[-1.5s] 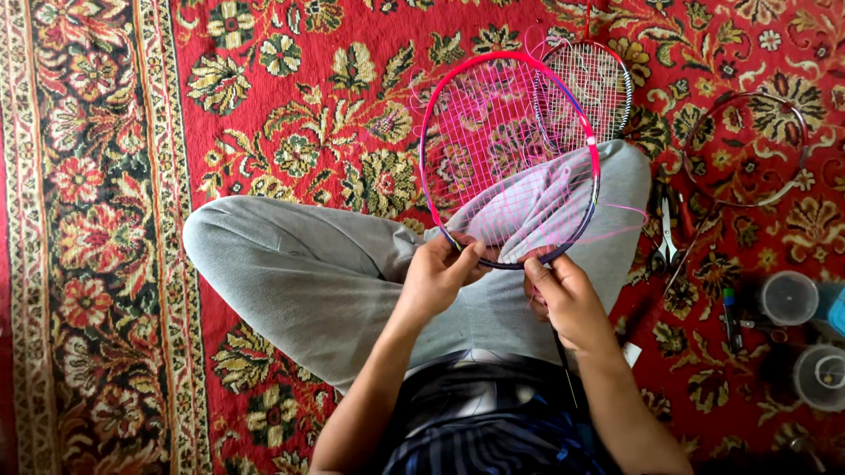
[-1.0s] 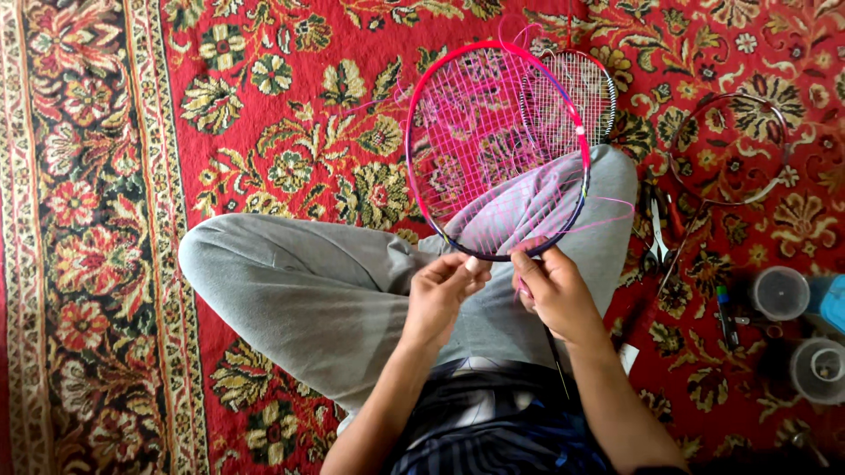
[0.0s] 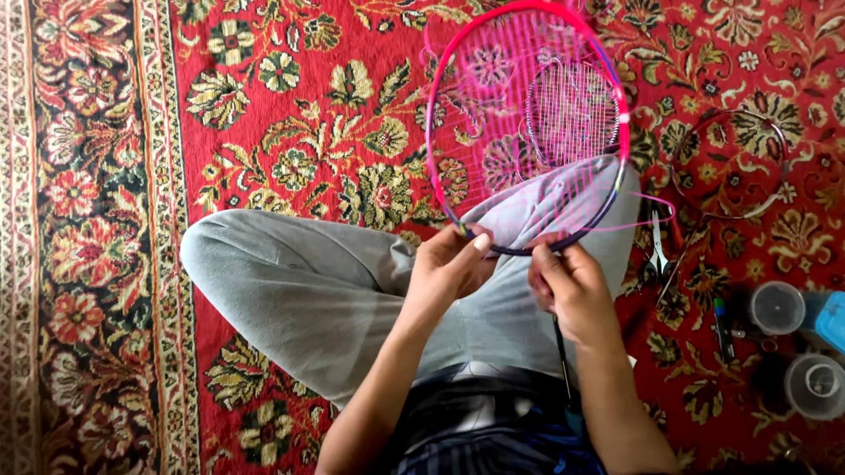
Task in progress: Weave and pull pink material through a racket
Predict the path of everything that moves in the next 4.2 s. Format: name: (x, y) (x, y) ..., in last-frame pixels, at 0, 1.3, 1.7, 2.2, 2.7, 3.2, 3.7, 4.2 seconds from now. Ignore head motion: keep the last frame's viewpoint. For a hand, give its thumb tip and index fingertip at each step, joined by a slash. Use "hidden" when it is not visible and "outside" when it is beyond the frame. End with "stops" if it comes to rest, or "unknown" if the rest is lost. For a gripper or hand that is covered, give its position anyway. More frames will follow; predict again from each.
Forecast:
pink and navy badminton racket: (527, 136) (518, 139) (522, 136) (551, 128) (544, 124) (566, 128) (602, 123) (580, 121)
pink racket string: (502, 237) (497, 243) (503, 260) (509, 285) (484, 267) (476, 234) (431, 227) (547, 215)
left hand: (487, 241)/(485, 233) (502, 252)/(491, 237) (498, 264)/(497, 261) (489, 344)/(496, 329) (374, 297)/(413, 292) (423, 215)/(379, 184) (425, 244)/(400, 215) (411, 246)/(413, 218)
right hand: (540, 244)/(534, 249) (530, 248)/(524, 246) (532, 245)/(526, 243) (560, 216)/(550, 223) (555, 224)/(547, 235) (565, 235)/(563, 237) (595, 229)/(589, 238) (578, 241)/(566, 251)

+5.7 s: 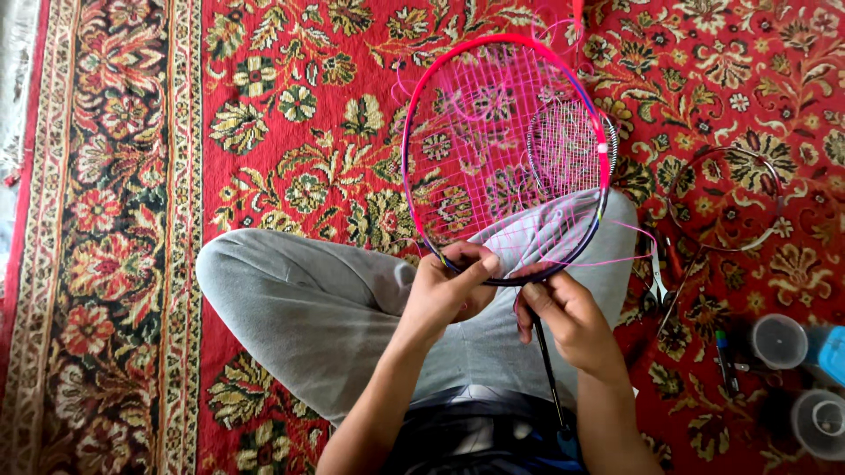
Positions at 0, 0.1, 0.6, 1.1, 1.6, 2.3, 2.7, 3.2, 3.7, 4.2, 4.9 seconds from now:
pink and navy badminton racket: (506, 166) (503, 167) (512, 168) (512, 166) (525, 164) (518, 161) (528, 158) (559, 150) (599, 140) (521, 143) (528, 138)
pink racket string: (499, 264) (501, 262) (511, 263) (514, 274) (519, 286) (519, 284) (539, 314) (553, 340) (535, 302) (515, 280) (509, 279)
left hand: (494, 261)/(491, 257) (495, 258)/(492, 260) (502, 262)/(500, 264) (515, 275)/(510, 274) (514, 285)/(514, 288) (508, 298)/(507, 299) (532, 368)/(545, 345) (551, 457)/(574, 444) (446, 364)/(480, 353) (514, 289)/(512, 286) (478, 292)/(471, 282)
right hand: (530, 288)/(514, 280) (529, 287)/(514, 278) (533, 289)/(521, 286) (535, 285)/(522, 280) (540, 281)/(529, 273) (539, 282)/(527, 282) (547, 265)/(548, 282) (561, 242)/(560, 251) (586, 232)/(583, 236) (536, 270)/(526, 268) (540, 252)/(540, 268)

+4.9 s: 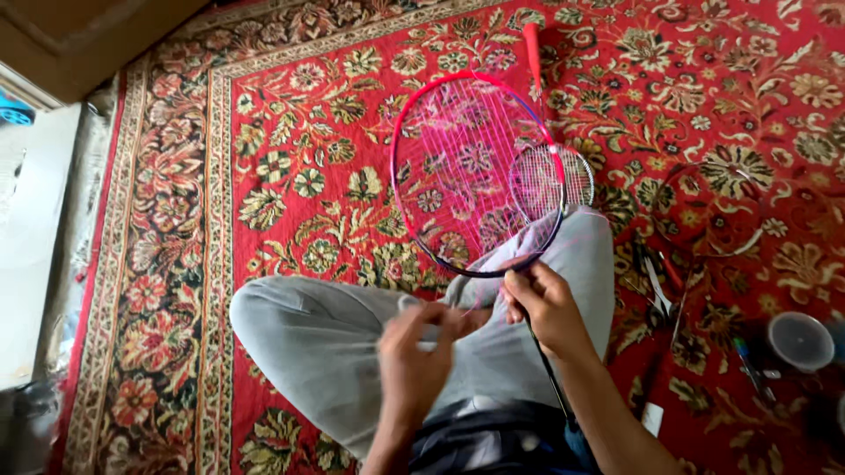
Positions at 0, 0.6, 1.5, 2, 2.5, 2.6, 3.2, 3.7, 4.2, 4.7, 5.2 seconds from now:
pink and navy badminton racket: (478, 181) (494, 172) (470, 188) (477, 182) (462, 186) (469, 182) (451, 189) (456, 187) (450, 188) (437, 191) (439, 193)
pink racket string: (478, 297) (481, 309) (461, 295) (464, 325) (489, 302) (487, 308) (481, 271) (490, 301) (484, 297) (478, 287) (480, 289)
left hand: (454, 312)/(446, 303) (451, 374)/(456, 376) (471, 343)/(444, 296) (443, 356)/(440, 360) (486, 317)/(486, 314) (466, 333)/(468, 335) (472, 269)/(472, 270) (497, 314)/(490, 304) (475, 292)/(469, 272) (473, 276)/(471, 271) (477, 284)/(472, 284)
right hand: (507, 273)/(510, 286) (518, 267)/(514, 272) (503, 276)/(500, 274) (511, 273)/(501, 266) (504, 286)/(496, 279) (508, 282)/(498, 278) (496, 288)/(485, 286) (499, 289)/(487, 285) (497, 291)/(486, 285) (491, 296)/(479, 288) (491, 293)/(480, 288)

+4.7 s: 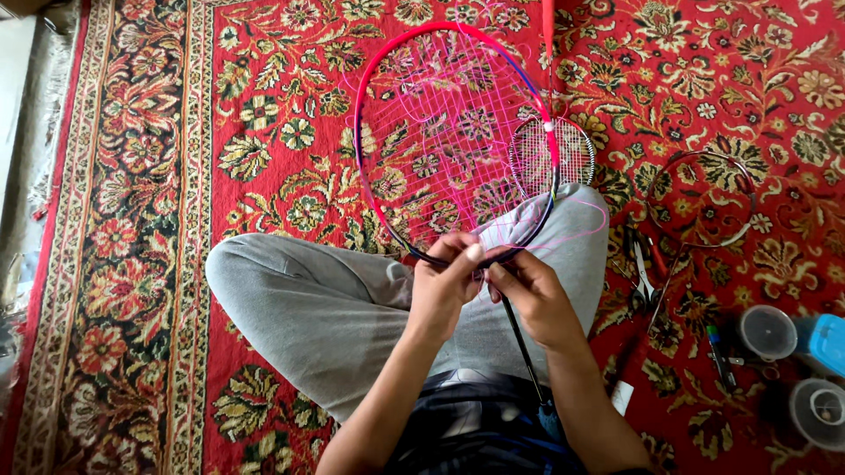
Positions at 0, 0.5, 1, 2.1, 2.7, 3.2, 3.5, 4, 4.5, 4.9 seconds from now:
pink racket string: (483, 257) (485, 260) (487, 277) (481, 310) (478, 292) (476, 294) (464, 312) (479, 346) (472, 314) (437, 334)
left hand: (480, 246)/(477, 240) (483, 254)/(476, 254) (487, 279)/(483, 273) (517, 357)/(513, 355) (470, 302)/(469, 300) (489, 305)/(482, 304) (491, 344)/(495, 343) (527, 439)/(525, 429) (480, 330)/(480, 332) (511, 418)/(512, 420)
right hand: (495, 267)/(483, 259) (496, 265)/(484, 258) (505, 270)/(504, 259) (484, 280)/(495, 279) (488, 329)/(508, 326) (508, 368)/(514, 366) (499, 317)/(500, 320) (491, 319)/(497, 324) (495, 387)/(504, 384) (470, 330)/(480, 339)

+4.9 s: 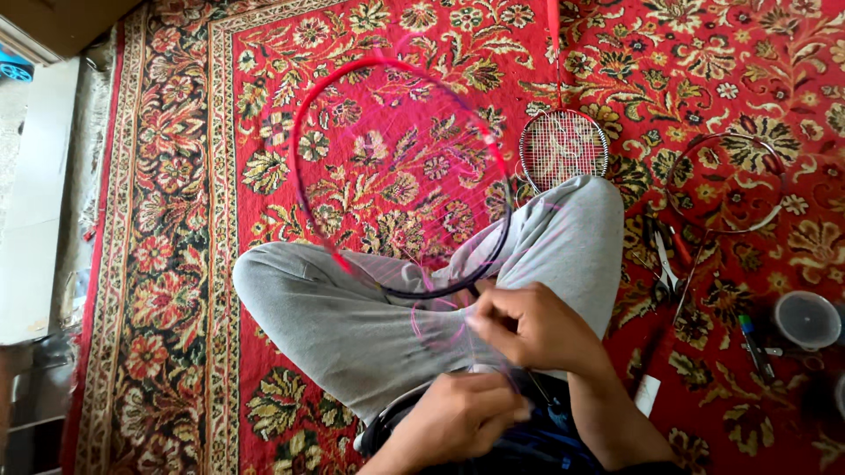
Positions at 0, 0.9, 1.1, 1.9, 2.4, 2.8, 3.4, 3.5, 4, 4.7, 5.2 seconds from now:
pink and navy badminton racket: (403, 183) (403, 183) (403, 183) (477, 146) (507, 110) (445, 137) (490, 120) (526, 107) (484, 115) (523, 101) (505, 107)
pink racket string: (442, 330) (453, 338) (454, 306) (490, 321) (447, 259) (482, 247) (436, 263) (439, 270) (488, 268) (473, 259) (477, 247)
left hand: (517, 410)/(519, 413) (526, 432)/(524, 422) (479, 341)/(467, 361) (479, 388)/(472, 387) (409, 273)/(411, 261) (483, 250)/(485, 250) (407, 268)/(414, 284) (384, 268)/(393, 281) (488, 277)/(487, 273) (434, 286)/(432, 283) (435, 277)/(431, 255)
right hand: (474, 325)/(485, 334) (490, 326)/(508, 338) (508, 367)/(527, 369) (517, 228)/(518, 256) (531, 204)/(537, 228) (501, 232)/(499, 247) (530, 213)/(529, 227) (552, 209)/(548, 226) (530, 233)/(525, 246) (554, 225)/(547, 244) (537, 237)/(535, 252)

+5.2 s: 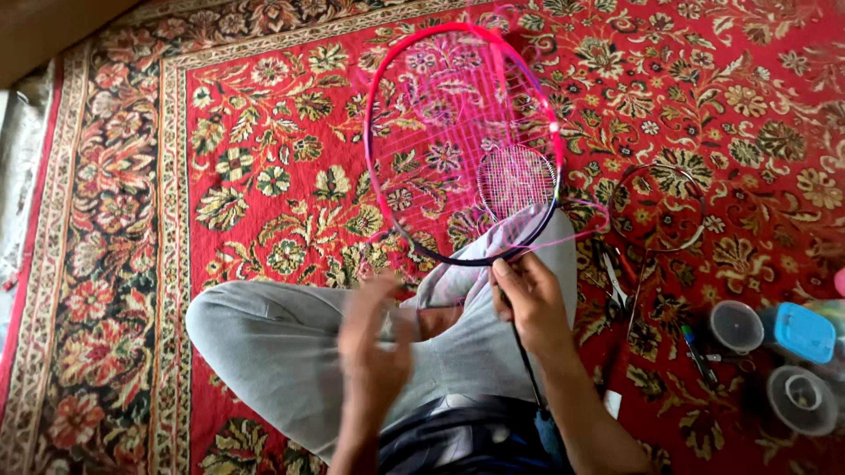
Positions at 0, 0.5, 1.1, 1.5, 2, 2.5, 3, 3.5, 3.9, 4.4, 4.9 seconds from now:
pink and navy badminton racket: (463, 150) (430, 170) (505, 147) (501, 147) (481, 154) (469, 174) (433, 196) (451, 227) (439, 258) (435, 269) (478, 196)
pink racket string: (442, 277) (458, 282) (410, 277) (422, 293) (431, 283) (439, 291) (442, 310) (400, 295) (380, 211) (383, 215) (497, 303)
left hand: (403, 308)/(398, 287) (459, 290)/(458, 297) (309, 309)/(308, 312) (344, 310)/(345, 288) (426, 305)/(429, 299) (443, 324)/(439, 316) (457, 336)/(461, 339) (369, 277)/(362, 300) (359, 214)/(363, 203) (359, 206)/(368, 210) (507, 387)/(515, 382)
right hand: (498, 265)/(496, 279) (473, 281)/(475, 297) (525, 254)/(525, 269) (523, 261)/(521, 277) (514, 267)/(504, 279) (502, 292)/(499, 296) (474, 311)/(469, 300) (489, 331)/(485, 327) (481, 349)/(475, 336) (469, 353)/(466, 340) (493, 282)/(508, 303)

